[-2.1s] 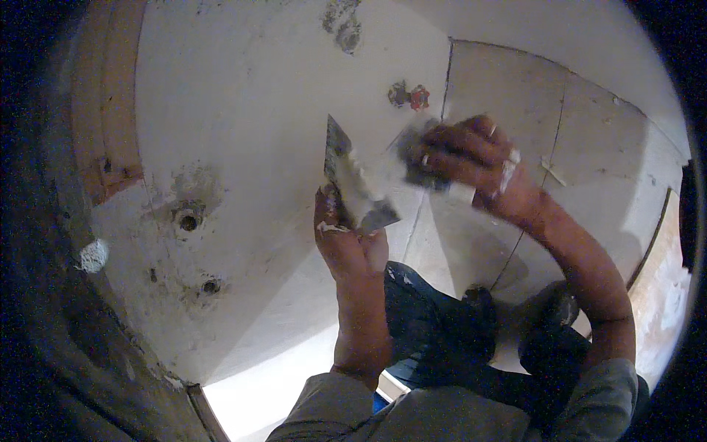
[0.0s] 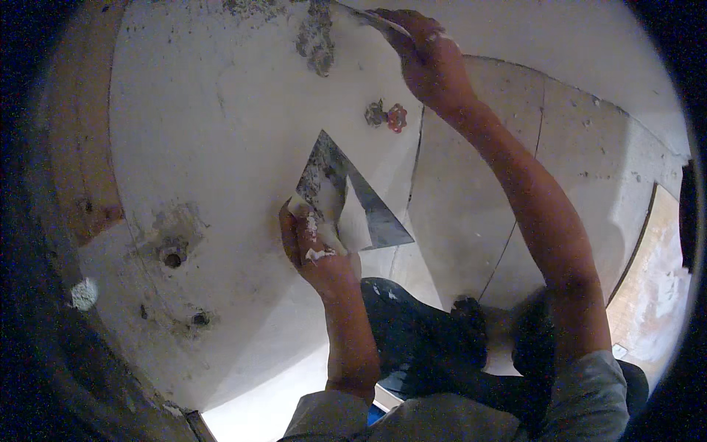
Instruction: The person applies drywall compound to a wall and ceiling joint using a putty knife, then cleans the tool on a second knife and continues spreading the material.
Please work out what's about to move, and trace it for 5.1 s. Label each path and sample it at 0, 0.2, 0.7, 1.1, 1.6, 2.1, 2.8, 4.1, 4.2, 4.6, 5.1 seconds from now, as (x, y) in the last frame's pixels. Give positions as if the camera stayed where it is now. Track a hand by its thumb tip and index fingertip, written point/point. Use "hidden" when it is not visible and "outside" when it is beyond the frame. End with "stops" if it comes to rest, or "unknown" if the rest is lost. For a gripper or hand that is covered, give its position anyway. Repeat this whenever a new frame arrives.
wide putty knife with pale grip: (348, 199) (341, 210) (335, 223) (343, 219) (346, 214) (347, 214) (356, 179) (428, 190) (425, 184) (373, 167) (351, 185)
putty knife with dark-centred steel blade: (370, 19) (351, 18) (320, 50) (352, 22) (363, 24) (326, 54) (377, 48) (465, 165) (466, 169) (437, 51) (329, 23)
left hand: (335, 212)/(305, 205) (327, 224)/(304, 216) (308, 239)/(297, 228) (318, 230)/(305, 227) (322, 227)/(309, 221) (326, 229)/(310, 225) (347, 205)/(323, 187) (398, 168)/(407, 143) (399, 166)/(405, 144) (344, 181)/(338, 163) (335, 210)/(314, 194)
right hand: (393, 37)/(380, 18) (374, 39)/(360, 6) (358, 67)/(334, 41) (370, 33)/(349, 7) (377, 46)/(361, 11) (376, 69)/(348, 47) (397, 89)/(379, 60) (500, 196)/(474, 186) (500, 197)/(474, 187) (465, 70)/(445, 52) (362, 56)/(347, 33)

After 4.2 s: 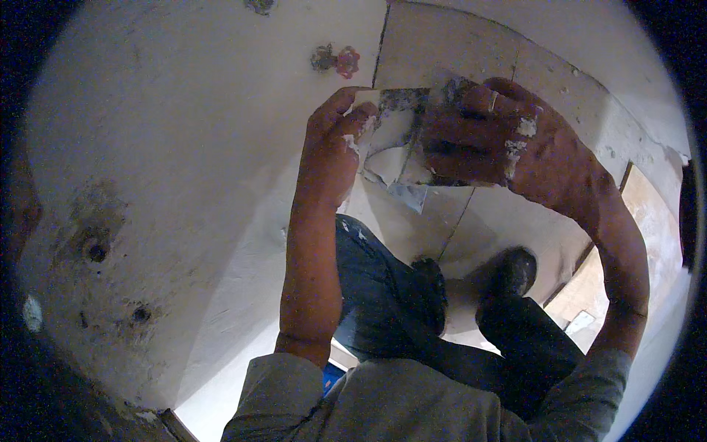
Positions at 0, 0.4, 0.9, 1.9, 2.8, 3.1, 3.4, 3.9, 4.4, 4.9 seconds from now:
wide putty knife with pale grip: (395, 144) (338, 126) (311, 148) (318, 153) (308, 153) (314, 156) (310, 153) (346, 108) (387, 90) (399, 89)
putty knife with dark-centred steel blade: (444, 127) (419, 4) outside outside outside outside outside (418, 117) (487, 79) (491, 116)
left hand: (366, 125)/(372, 101) (306, 142)/(298, 123) (295, 176)/(272, 159) (291, 172)/(271, 159) (288, 173)/(266, 153) (281, 166)/(268, 155) (289, 172)/(270, 164) (329, 147)/(313, 117) (354, 101)/(341, 66) (362, 98)/(362, 63)
right hand: (481, 157)/(453, 146) (449, 25)/(428, 5) (327, 11)/outside (342, 1)/outside (306, 18)/outside outside (312, 20)/outside (426, 145)/(408, 95) (543, 114)/(507, 94) (538, 146)/(504, 136)

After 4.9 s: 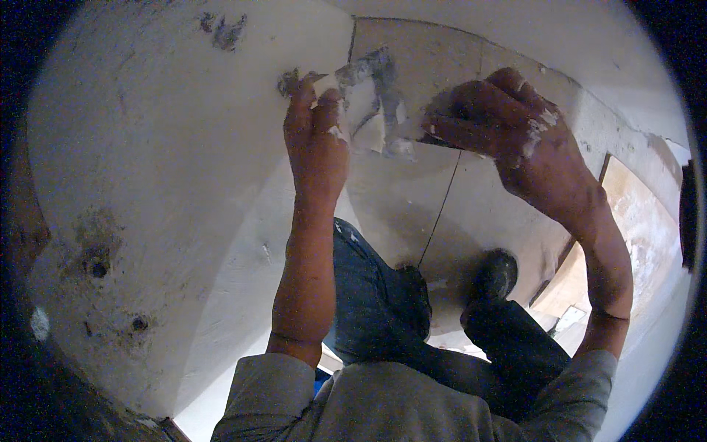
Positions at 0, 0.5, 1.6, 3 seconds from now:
wide putty knife with pale grip: (365, 102) (330, 103) (214, 200) (226, 186)
putty knife with dark-centred steel blade: (440, 119) (398, 156) (207, 19) (233, 20)
left hand: (333, 112)/(332, 82) (294, 113)/(284, 96) (231, 208)/(193, 209) (239, 193)/(199, 195)
right hand: (487, 142)/(452, 136) (444, 159)/(409, 155) (230, 24)/(212, 0) (273, 37)/(240, 8)

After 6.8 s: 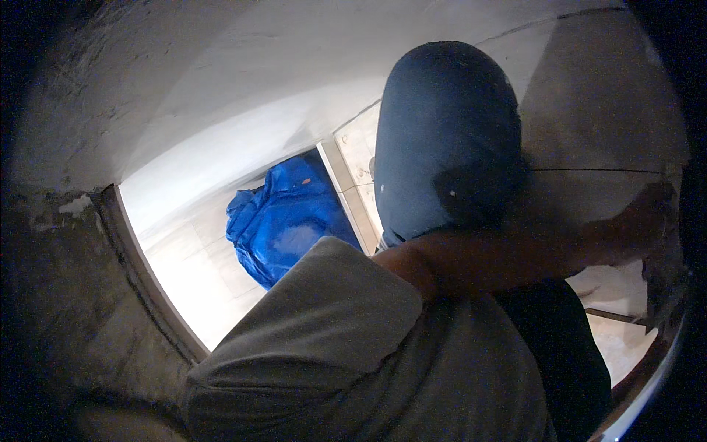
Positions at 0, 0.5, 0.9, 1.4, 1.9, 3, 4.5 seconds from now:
wide putty knife with pale grip: (661, 276) (664, 257) (664, 262) (658, 177) (657, 183) (672, 134) (597, 158)
left hand: (668, 218)/(674, 218) (663, 187)/(664, 178) (669, 199)/(668, 187) (645, 133)/(655, 123) (660, 145)/(669, 139) (643, 105)/(649, 109) (607, 120)/(602, 101)

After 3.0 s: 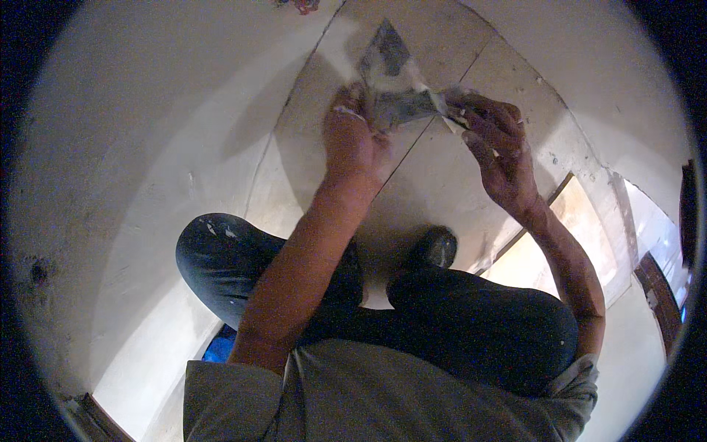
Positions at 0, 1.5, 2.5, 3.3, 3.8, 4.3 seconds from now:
wide putty knife with pale grip: (393, 80) (324, 177) (348, 195) (344, 211) (327, 229) (348, 213)
putty knife with dark-centred steel blade: (447, 110) (454, 90) outside outside outside outside
left hand: (353, 97)/(365, 91) (306, 152)/(305, 141) (341, 174)/(338, 162) (348, 179)/(349, 162) (353, 184)/(359, 167) (351, 184)/(350, 169)
right hand: (471, 134)/(464, 109) (502, 77)/(481, 58) outside outside outside outside

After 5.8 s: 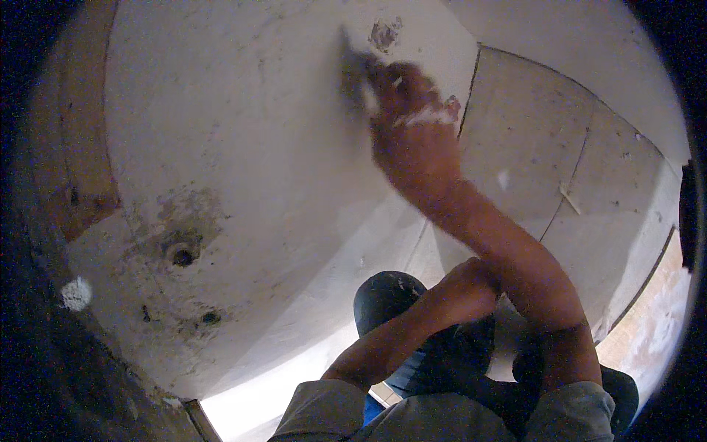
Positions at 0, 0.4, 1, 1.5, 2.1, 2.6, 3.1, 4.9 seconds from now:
wide putty knife with pale grip: hidden (503, 294) (505, 294) hidden hidden (618, 265) (630, 313) (497, 226)
putty knife with dark-centred steel blade: (358, 72) (480, 32) (409, 46) (464, 66) (463, 81) (668, 302) (577, 395) hidden
left hand: (496, 291)/(504, 280) (493, 291)/(495, 277) (493, 289)/(496, 275) (504, 290)/(505, 279) (507, 286)/(506, 276) (602, 256)/(603, 244) (603, 301)/(625, 273) (498, 232)/(500, 211)
right hand: (391, 117)/(376, 78) (477, 58)/(487, 43) (429, 78)/(426, 47) (477, 62)/(477, 56) (455, 51)/(468, 50) (652, 320)/(665, 304) (573, 414)/(583, 397) unknown

